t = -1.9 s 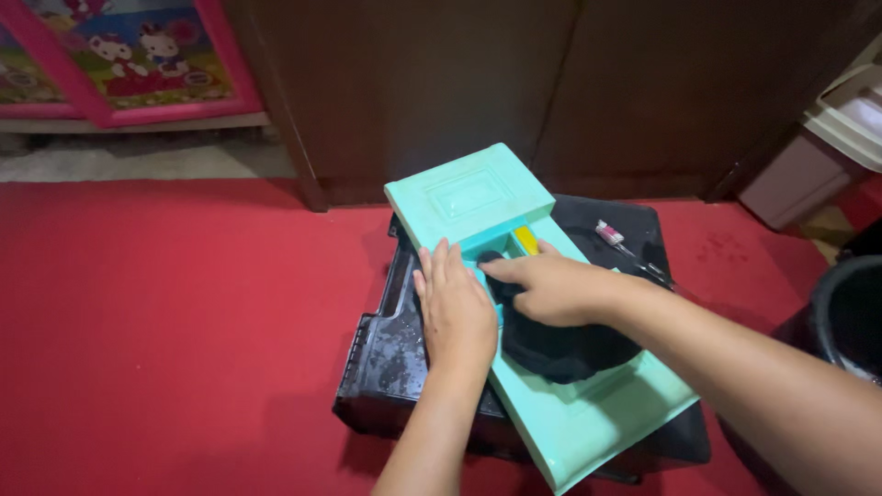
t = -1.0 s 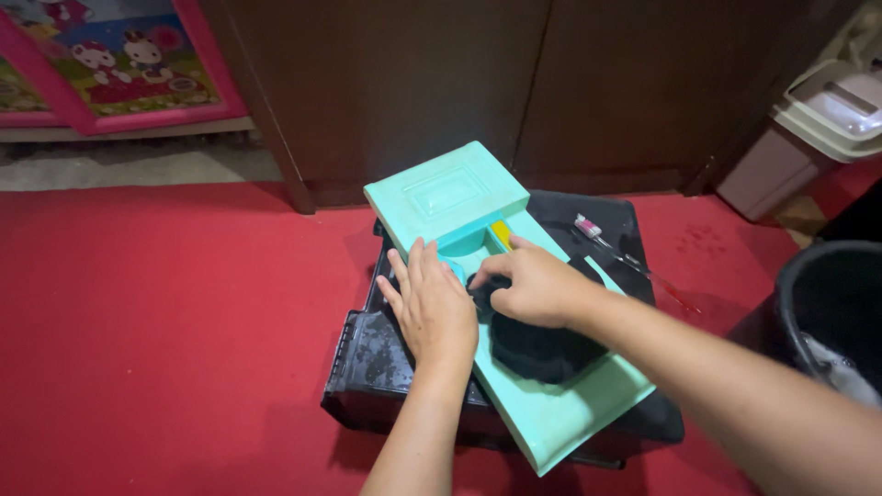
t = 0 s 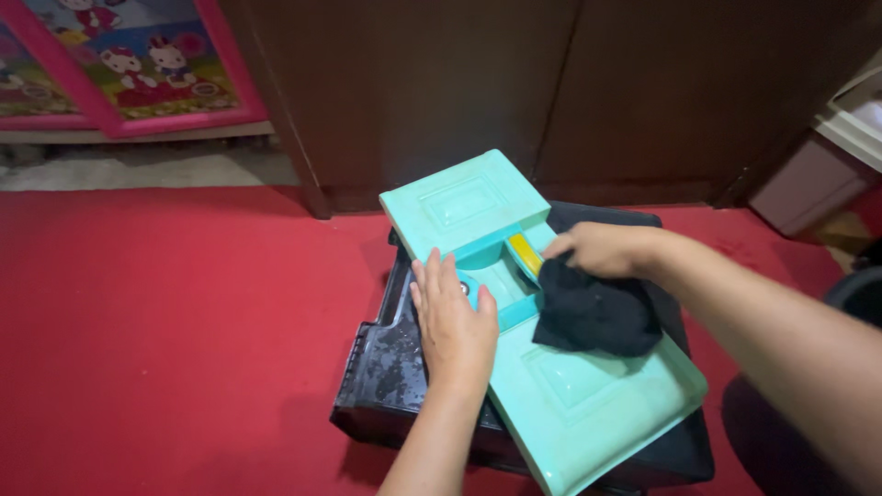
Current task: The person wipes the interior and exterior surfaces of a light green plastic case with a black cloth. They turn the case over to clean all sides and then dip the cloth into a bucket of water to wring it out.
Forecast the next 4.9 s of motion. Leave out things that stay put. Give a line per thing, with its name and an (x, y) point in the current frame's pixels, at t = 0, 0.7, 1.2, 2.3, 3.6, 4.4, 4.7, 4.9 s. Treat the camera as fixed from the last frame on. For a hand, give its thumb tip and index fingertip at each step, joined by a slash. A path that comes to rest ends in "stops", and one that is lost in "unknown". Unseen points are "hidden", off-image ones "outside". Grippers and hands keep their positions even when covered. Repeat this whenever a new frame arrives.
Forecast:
black cloth: (595, 306) (613, 315) (614, 310) (621, 317) (587, 316) (815, 319) (862, 365) outside
left hand: (483, 290)/(448, 258) (493, 291)/(465, 257) (495, 290)/(469, 258) (497, 290)/(469, 261) (492, 286)/(456, 256) (453, 282)/(422, 258) (450, 250)/(484, 197) (496, 246)/(529, 201)
right hand: (572, 273)/(555, 271) (605, 268)/(584, 266) (574, 273)/(556, 266) (516, 230)/(535, 241) (490, 293)/(523, 287) (870, 185)/(807, 214) (872, 213)/(834, 247) (864, 250)/(828, 293)

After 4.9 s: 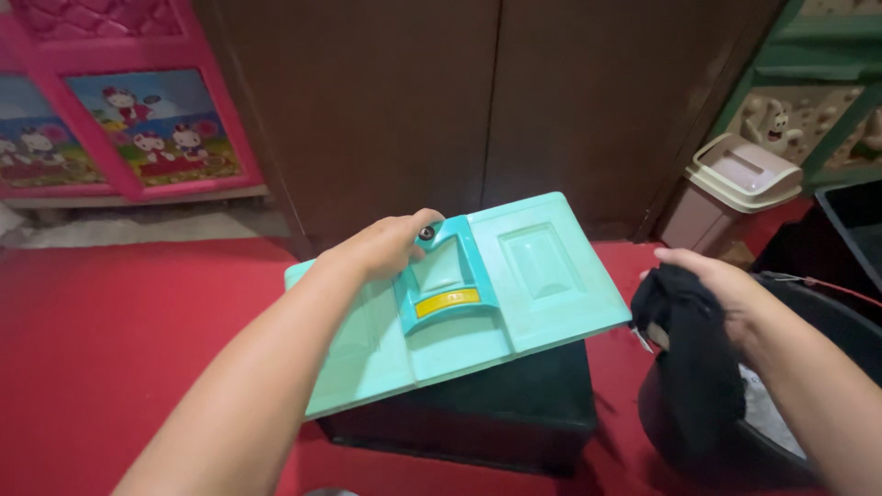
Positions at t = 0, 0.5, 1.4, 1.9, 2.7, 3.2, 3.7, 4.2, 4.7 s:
light green plastic panel with teal handle: (448, 300) (440, 304) (460, 279) (448, 293) (435, 292) stops
black cloth: (689, 344) (659, 373) (588, 397) (606, 385) (457, 319) (494, 319) (496, 331) (515, 364) (495, 353)
left hand: (418, 256)/(441, 225) (431, 253)/(464, 241) (477, 233)/(500, 228) (423, 267)/(427, 253) (404, 295)/(417, 299) (420, 306)/(415, 293) (421, 309)/(419, 302) (428, 312)/(427, 304) (423, 306)/(421, 297)
right hand: (659, 251)/(642, 281) (608, 296)/(619, 320) (540, 316)/(540, 345) (534, 333)/(564, 352) (449, 297)/(458, 284) (487, 282)/(494, 266) (486, 284)/(492, 273) (507, 308)/(512, 297) (471, 301)/(471, 292)

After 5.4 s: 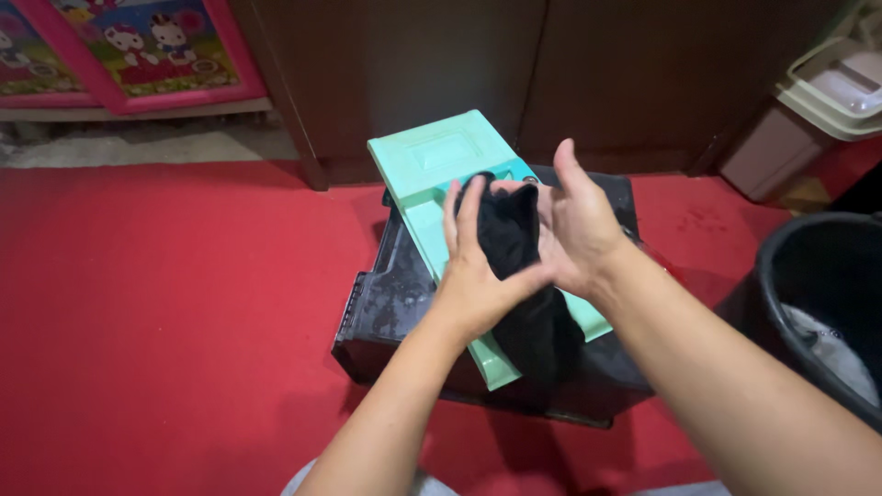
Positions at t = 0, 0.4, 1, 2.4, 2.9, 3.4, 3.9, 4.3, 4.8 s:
light green plastic panel with teal handle: (475, 231) (494, 225) (494, 221) (497, 224) (492, 227) (497, 228) (500, 225) (504, 225) (510, 226)
black cloth: (521, 269) (459, 252) (460, 279) (440, 262) (542, 306) (590, 281) (582, 293) (547, 298) (612, 290)
left hand: (539, 274)/(474, 188) (497, 256)/(490, 229) (504, 296)/(499, 259) (461, 292)/(460, 261) (512, 226)/(516, 220) (464, 259)/(462, 236) (471, 262)/(472, 242) (477, 260)/(477, 239) (478, 259)/(479, 239)
right hand: (567, 152)/(509, 191) (568, 241)/(568, 209) (571, 242)/(571, 210) (569, 244)/(572, 212) (587, 240)/(573, 229) (555, 260)/(556, 236) (546, 274)/(542, 259) (503, 279)/(503, 273) (615, 300)/(582, 286)

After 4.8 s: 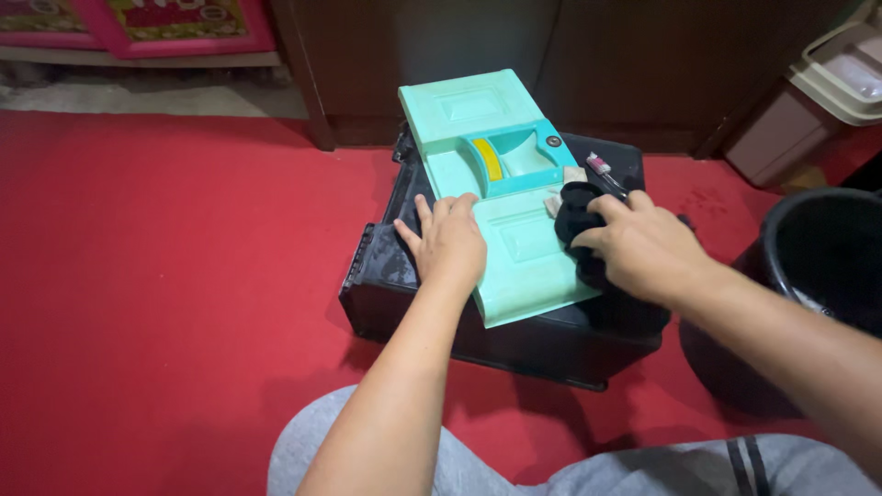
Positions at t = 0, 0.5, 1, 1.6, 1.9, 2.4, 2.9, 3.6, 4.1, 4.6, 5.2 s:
light green plastic panel with teal handle: (503, 186) (498, 183) (498, 185) (486, 181) stops
black cloth: (599, 248) (565, 242) (535, 244) (578, 238) (567, 246) (603, 271) (554, 275) (533, 301) (528, 299) (617, 330) (635, 320)
left hand: (470, 217)/(472, 198) (467, 218)/(469, 197) (465, 222)/(465, 198) (455, 214)/(462, 194) (450, 216)/(459, 195) (450, 214)/(457, 191) (467, 208)/(455, 197) stops
right hand: (602, 257)/(571, 244) (569, 263)/(546, 254) (547, 276)/(520, 265) (571, 220)/(549, 216) (555, 266)/(540, 247) (597, 265)/(598, 243) (552, 302)/(539, 273) (517, 337)/(507, 331) (504, 340)/(500, 331) (624, 298)/(641, 293) (697, 246)/(695, 246)

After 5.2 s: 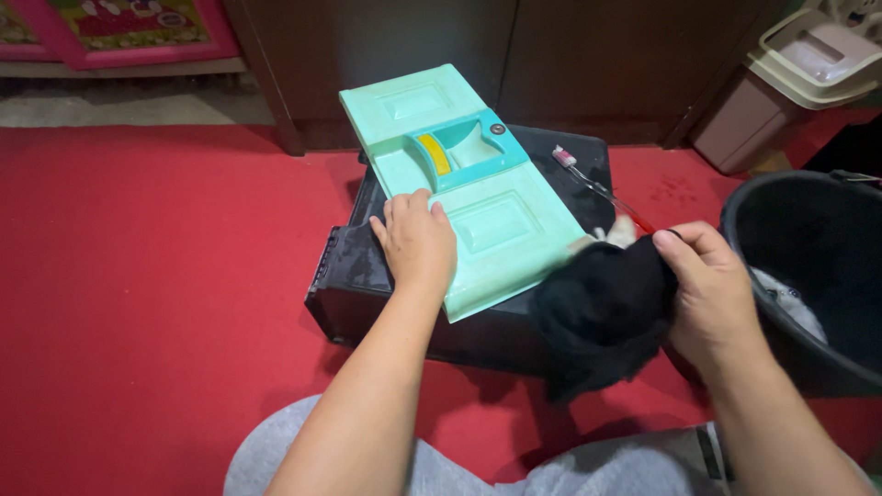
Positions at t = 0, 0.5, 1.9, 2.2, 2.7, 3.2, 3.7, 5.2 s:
black cloth: (604, 314) (616, 324) (592, 333) (581, 338) (556, 352) (523, 375) (563, 348) (508, 308)
right hand: (660, 238)/(658, 238) (557, 291)/(544, 273) (559, 259)/(566, 261) (517, 287)/(526, 290) (487, 302)/(493, 303) (501, 297)/(515, 296) (541, 263)/(545, 265) (480, 280)/(482, 260)

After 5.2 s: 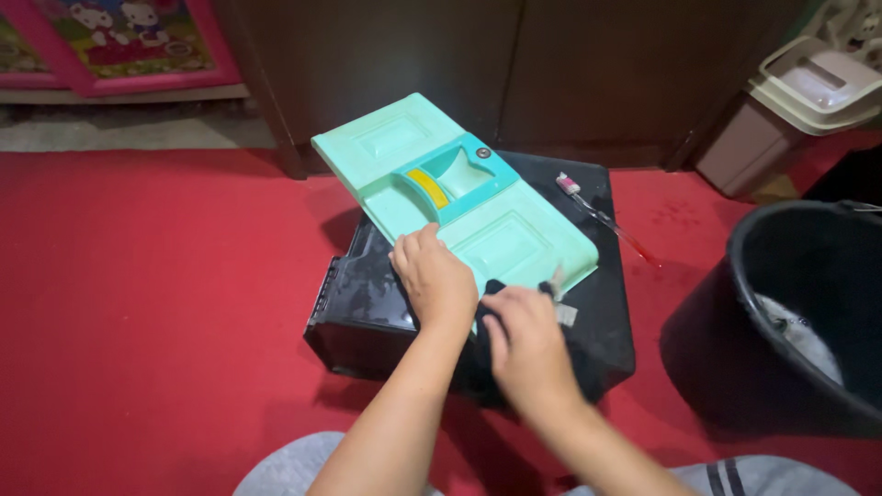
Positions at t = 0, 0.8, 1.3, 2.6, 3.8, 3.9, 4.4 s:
light green plastic panel with teal handle: (446, 209) (468, 217) (479, 224) (481, 221) (536, 162) (521, 160) (447, 142)
black cloth: (517, 344) (483, 362) (495, 366) (315, 249) (481, 333) stops
left hand: (441, 245)/(432, 226) (431, 223)/(442, 233) (473, 248)/(458, 246) (285, 211)/(279, 220) (373, 230)/(324, 182) (367, 231)/(352, 205) (326, 212)/(324, 206)
right hand: (488, 318)/(491, 297) (442, 246)/(440, 244) (497, 325)/(491, 309) (453, 216)/(478, 205) (542, 142)/(498, 114) (538, 129)/(502, 111) (498, 275)/(511, 225)

